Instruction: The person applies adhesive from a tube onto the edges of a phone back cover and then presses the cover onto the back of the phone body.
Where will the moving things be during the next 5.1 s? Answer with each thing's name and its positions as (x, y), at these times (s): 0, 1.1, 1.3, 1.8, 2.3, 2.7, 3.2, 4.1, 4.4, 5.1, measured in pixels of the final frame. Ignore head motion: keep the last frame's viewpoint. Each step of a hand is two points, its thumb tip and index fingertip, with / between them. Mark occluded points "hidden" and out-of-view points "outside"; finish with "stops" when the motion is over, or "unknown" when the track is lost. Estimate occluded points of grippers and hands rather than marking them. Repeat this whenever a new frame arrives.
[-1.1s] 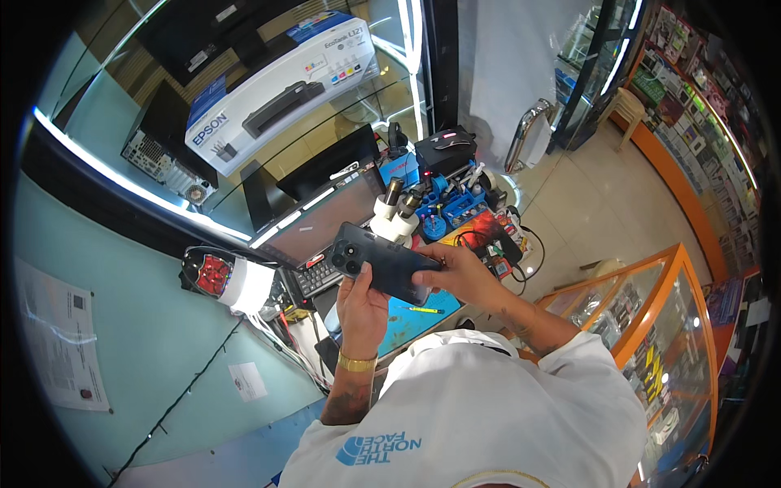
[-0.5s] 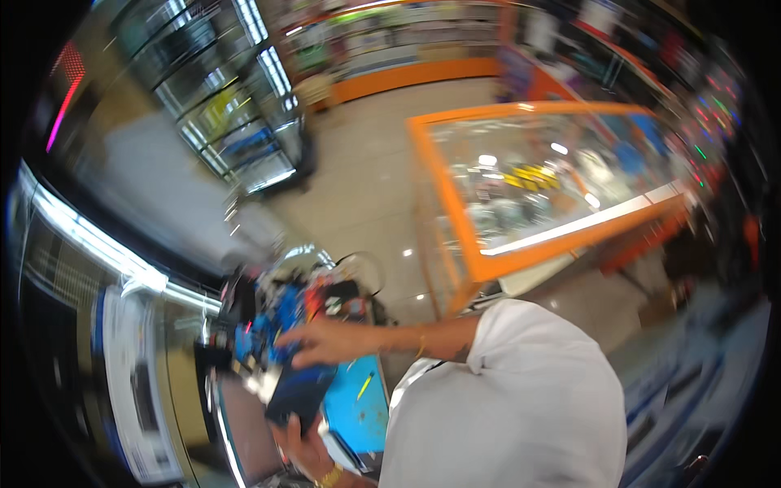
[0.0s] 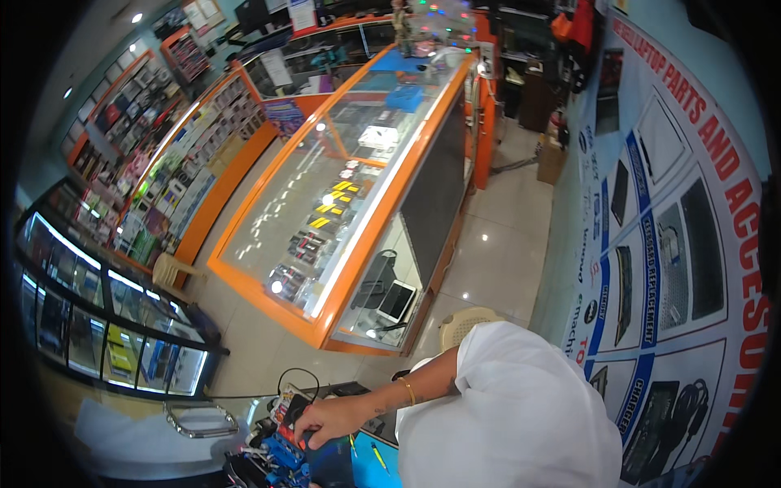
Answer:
dark blue smartphone: (331, 465) outside outside outside outside outside outside outside outside outside
left hand: (320, 485)/(327, 475) outside outside outside outside outside outside outside outside outside
right hand: (314, 446)/(297, 438) (262, 438)/(267, 441) (240, 412)/(242, 410) (268, 414)/(269, 412) (271, 409)/(275, 407) (254, 408)/(255, 406) outside outside outside outside

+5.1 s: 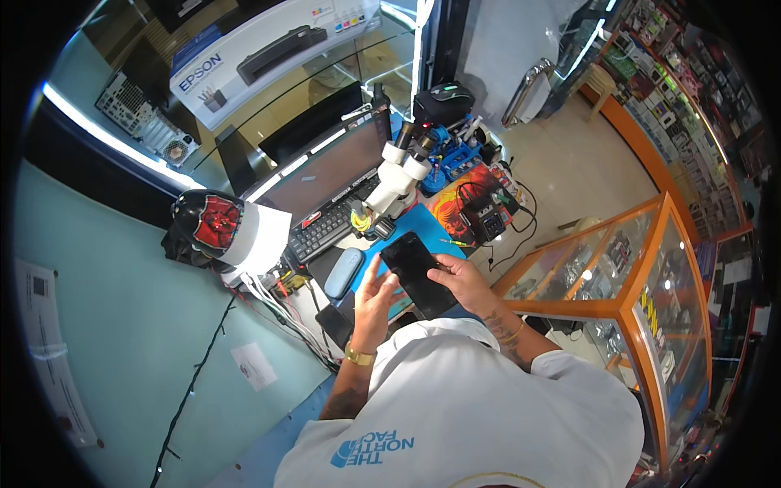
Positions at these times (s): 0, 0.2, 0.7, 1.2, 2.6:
dark blue smartphone: (419, 276) (417, 278) (421, 286) (433, 304) (427, 306)
left hand: (395, 282)/(390, 260) (402, 283)/(402, 273) (389, 264)/(408, 272) (420, 310)/(422, 304) (376, 311)/(377, 304)
right hand: (429, 272)/(422, 261) (430, 279)/(434, 262) (432, 283)/(440, 261) (442, 325)/(447, 289) (430, 315)/(427, 298)

